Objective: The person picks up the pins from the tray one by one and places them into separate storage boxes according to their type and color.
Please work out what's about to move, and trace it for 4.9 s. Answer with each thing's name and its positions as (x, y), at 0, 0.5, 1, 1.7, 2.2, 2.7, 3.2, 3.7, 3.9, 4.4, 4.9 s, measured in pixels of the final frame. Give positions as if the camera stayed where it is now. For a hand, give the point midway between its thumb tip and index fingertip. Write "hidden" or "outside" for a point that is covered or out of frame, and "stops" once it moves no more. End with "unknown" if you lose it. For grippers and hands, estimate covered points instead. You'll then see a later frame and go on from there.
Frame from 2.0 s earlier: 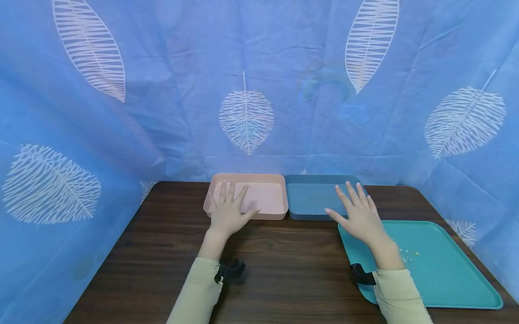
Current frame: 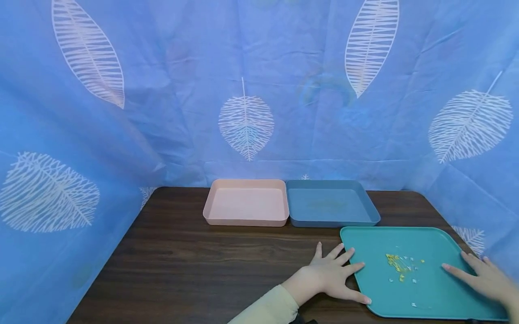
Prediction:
teal tray: (423, 271) (417, 272) (397, 273) (343, 271) (314, 270) (294, 269) (289, 268) stops
left hand: (374, 281) (368, 279) (345, 277) (297, 275) (268, 276) (250, 276) unknown

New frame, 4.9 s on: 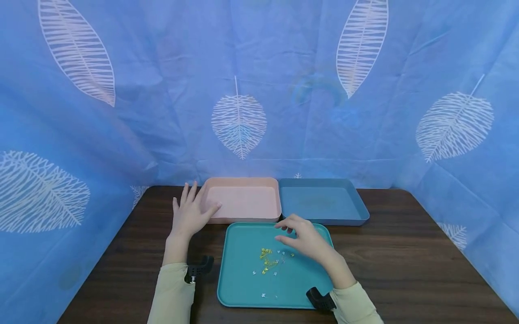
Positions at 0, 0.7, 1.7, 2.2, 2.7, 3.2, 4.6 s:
gold safety pin: (268, 251) (268, 251) (266, 250) (265, 250) (266, 245) (267, 228) (255, 203)
right hand: (281, 234) (272, 250) (274, 252) (273, 251) (277, 244) (275, 230) (264, 202)

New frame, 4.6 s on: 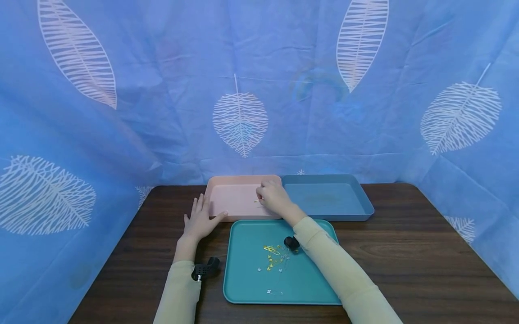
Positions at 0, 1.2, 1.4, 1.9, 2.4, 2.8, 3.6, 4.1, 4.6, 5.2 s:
gold safety pin: (258, 201) (266, 209) stops
gold safety pin: (295, 252) (295, 252) (295, 252) (295, 252) (295, 252) (295, 252) (296, 252) (296, 253) (297, 251) (292, 237)
right hand: (267, 200) (275, 202) (279, 206) (289, 219) (302, 227) (304, 238) (302, 252) (305, 255) (308, 251) (305, 236)

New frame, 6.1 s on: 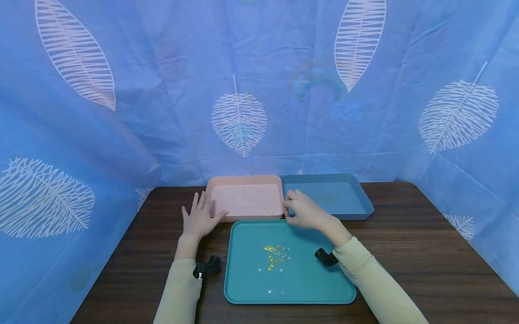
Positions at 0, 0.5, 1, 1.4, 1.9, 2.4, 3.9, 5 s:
gold safety pin: (284, 215) (278, 206) (270, 199) (262, 197) stops
right hand: (295, 218) (289, 208) (280, 198) (272, 196) (268, 195) (270, 194) (283, 209) (285, 247)

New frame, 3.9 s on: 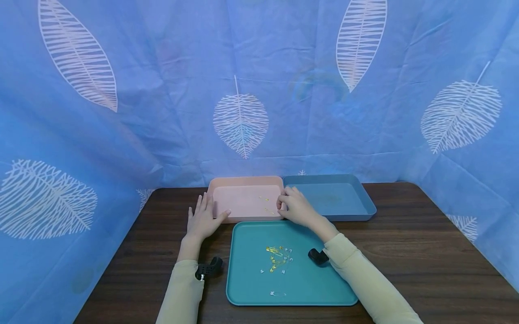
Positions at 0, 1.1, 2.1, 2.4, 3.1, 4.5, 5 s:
gold safety pin: (281, 249) (281, 249) (281, 250) (282, 249) (276, 237) (264, 201) (262, 199)
right hand: (285, 210) (287, 247) (289, 250) (290, 247) (283, 235) (272, 201) (270, 198)

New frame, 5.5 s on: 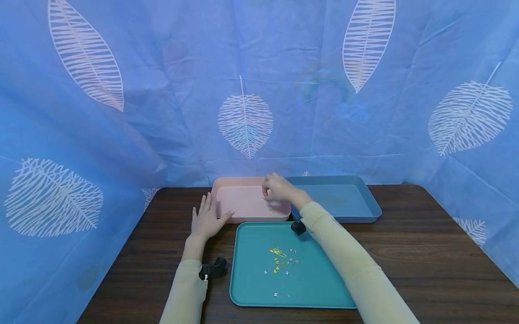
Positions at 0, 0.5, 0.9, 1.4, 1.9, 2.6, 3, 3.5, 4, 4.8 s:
right hand: (272, 199) (272, 199) (274, 199) (279, 201) (283, 206) (282, 224) (283, 239) (284, 249) (284, 252) (279, 257)

